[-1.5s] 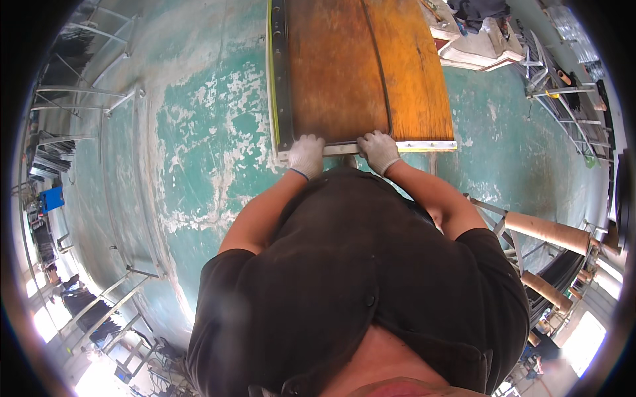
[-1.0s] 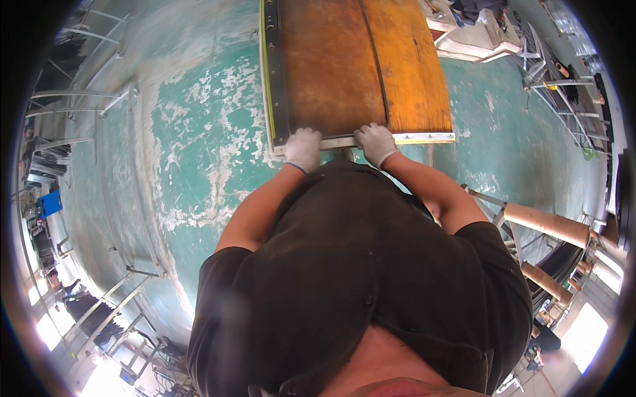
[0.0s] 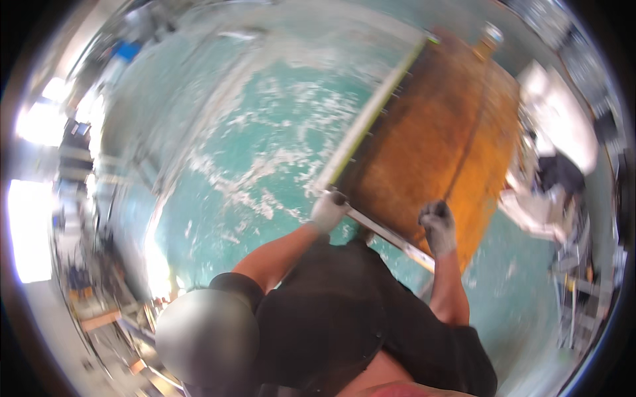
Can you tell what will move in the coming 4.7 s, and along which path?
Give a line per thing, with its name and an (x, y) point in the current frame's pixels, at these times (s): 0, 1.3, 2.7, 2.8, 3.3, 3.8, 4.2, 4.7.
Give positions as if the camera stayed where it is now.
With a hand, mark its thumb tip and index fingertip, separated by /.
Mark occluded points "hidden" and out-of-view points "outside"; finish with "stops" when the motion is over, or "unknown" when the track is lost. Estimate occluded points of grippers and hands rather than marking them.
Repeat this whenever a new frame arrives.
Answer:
U-shaped black metal tube: (383, 226) (281, 316) (238, 322) (238, 321) (234, 323) (228, 323) (223, 326) hidden
U-shaped black metal tube: hidden hidden (205, 293) (205, 293) (205, 293) (197, 293) (204, 296) (205, 305)
left hand: (347, 207)/(344, 200) (164, 370)/(161, 360) (217, 361)/(215, 360) (235, 363)/(233, 362) (260, 361)/(259, 361) (270, 354)/(277, 353) (248, 326)/(258, 325) (215, 311)/(224, 321)
right hand: (427, 220)/(436, 216) (270, 295)/(264, 297) (239, 269)/(236, 263) (230, 274)/(228, 268) (187, 315)/(186, 312) (182, 337)/(181, 333) (171, 325)/(170, 324) (177, 365)/(178, 369)

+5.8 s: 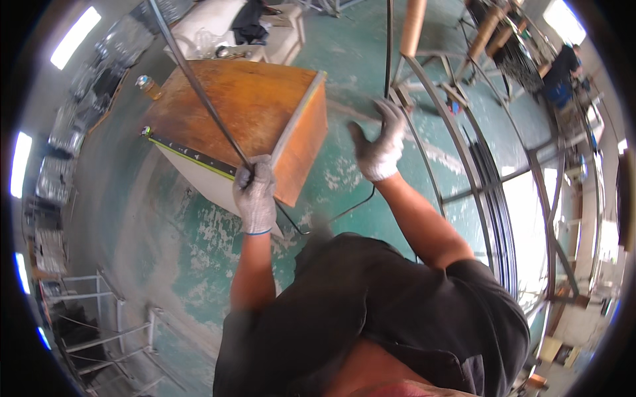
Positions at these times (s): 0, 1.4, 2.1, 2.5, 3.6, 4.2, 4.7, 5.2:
U-shaped black metal tube: (340, 214) (299, 187) (305, 173) (303, 174) (305, 171) (286, 168) (287, 186) (301, 176)
left hand: (263, 161)/(267, 158) (220, 164)/(213, 166) (274, 172)/(273, 173) (278, 169)/(273, 171) (276, 170)/(273, 172) (232, 99)/(235, 101) (208, 131)/(205, 127) (258, 170)/(254, 166)
right hand: (353, 124)/(377, 101) (285, 118)/(287, 116) (290, 114)/(285, 111) (293, 118)/(291, 111) (291, 121)/(288, 115) (256, 112)/(254, 115) (262, 131)/(265, 136) (279, 112)/(275, 107)

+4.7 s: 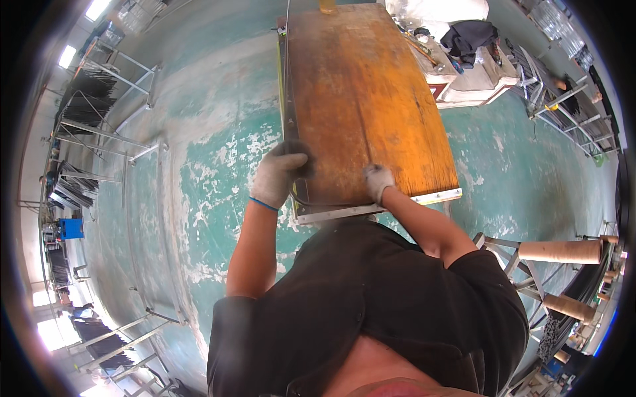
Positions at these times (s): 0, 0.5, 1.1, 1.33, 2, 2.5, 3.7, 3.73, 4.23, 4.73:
U-shaped black metal tube: (336, 205) (355, 206) (354, 207) (355, 208) (359, 207) (345, 212) (328, 307) (325, 308) (335, 336) (337, 333)
left hand: (304, 159)/(308, 147) (320, 200)/(322, 191) (335, 218)/(332, 209) (334, 218)/(331, 209) (332, 216)/(330, 209) (316, 195)/(311, 189) (400, 357)/(397, 352) (396, 360)/(393, 355) (369, 375)/(369, 372) (379, 375)/(379, 368)
right hand: (363, 168)/(361, 171) (393, 171)/(397, 160) (377, 208)/(376, 205) (376, 210)/(375, 204) (399, 187)/(407, 174) (383, 189)/(383, 184) outside outside outside outside

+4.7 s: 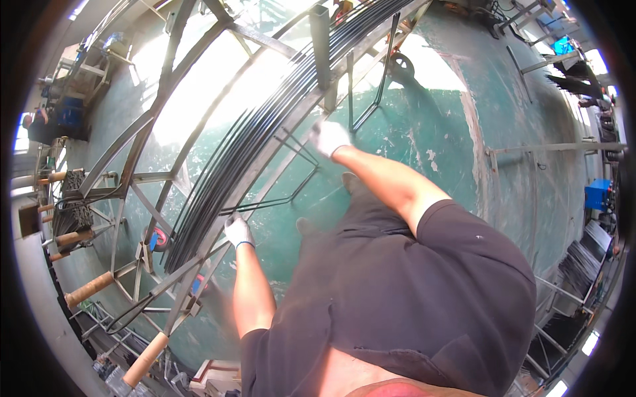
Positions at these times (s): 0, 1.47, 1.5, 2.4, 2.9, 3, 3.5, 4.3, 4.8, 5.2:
U-shaped black metal tube: (366, 118) (366, 119) (365, 120) (367, 120) (361, 161) (346, 196) (312, 295) (310, 297) (292, 320) (304, 326)
left hand: (234, 210)/(238, 216) (309, 252)/(306, 252) (310, 252)/(307, 251) (316, 237)/(313, 237) (337, 224)/(323, 218) (344, 223)/(328, 214) (281, 376)/(281, 369) outside (324, 370)/(325, 370) (331, 380)/(332, 381)
right hand: (313, 129)/(319, 128) (350, 67)/(358, 59) (349, 67)/(357, 58) (359, 69)/(357, 66) (381, 99)/(368, 94) (359, 172)/(336, 161) outside (259, 352)/(262, 346) (265, 382)/(264, 378) (282, 384)/(279, 385)

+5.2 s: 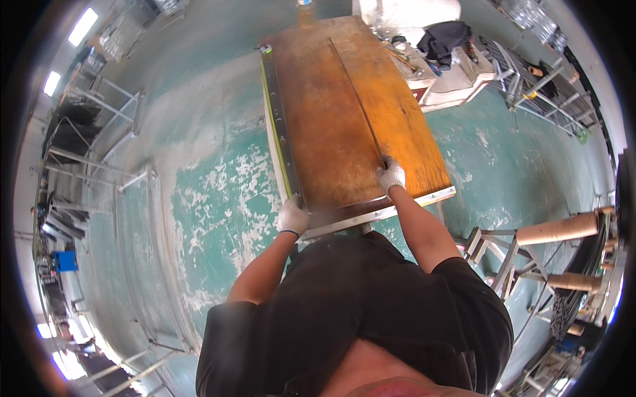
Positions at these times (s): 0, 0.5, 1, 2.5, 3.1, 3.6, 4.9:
U-shaped black metal tube: (348, 208) (355, 217) (351, 216) (320, 224) (355, 218) (348, 220) (353, 217)
left hand: (304, 208)/(301, 200) (336, 223)/(330, 221) (332, 226)/(329, 223) (299, 159)/(305, 148) (316, 208)/(315, 200) (330, 229)/(329, 223) (331, 226)/(328, 222)
right hand: (380, 167)/(384, 158) (379, 201)/(379, 198) (375, 218)/(374, 212) (344, 188)/(345, 191) (390, 181)/(393, 175) (368, 218)/(364, 215) (376, 203)/(377, 198)

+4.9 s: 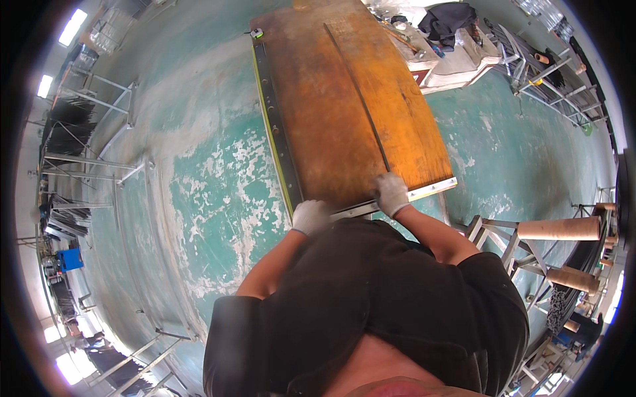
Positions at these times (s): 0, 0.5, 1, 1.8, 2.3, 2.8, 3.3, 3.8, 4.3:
U-shaped black metal tube: hidden hidden hidden (344, 357) (344, 357) (344, 357) (336, 368) (304, 381) (306, 376)
U-shaped black metal tube: hidden hidden hidden (342, 357) (342, 357) (342, 357) (335, 368) (303, 381) (306, 376)
U-shaped black metal tube: (350, 207) (339, 211) (350, 254) (335, 384) (343, 382) (342, 384) (330, 395) outside outside
left hand: (327, 216)/(324, 212) (302, 186)/(296, 181) (364, 148)/(372, 151) (404, 365)/(404, 360) (386, 370)/(383, 366) (387, 370)/(389, 365) (370, 386)/(372, 383) outside outside
right hand: (374, 193)/(375, 187) (375, 176)/(376, 170) (387, 312)/(385, 306) outside outside/(333, 396) outside outside outside outside

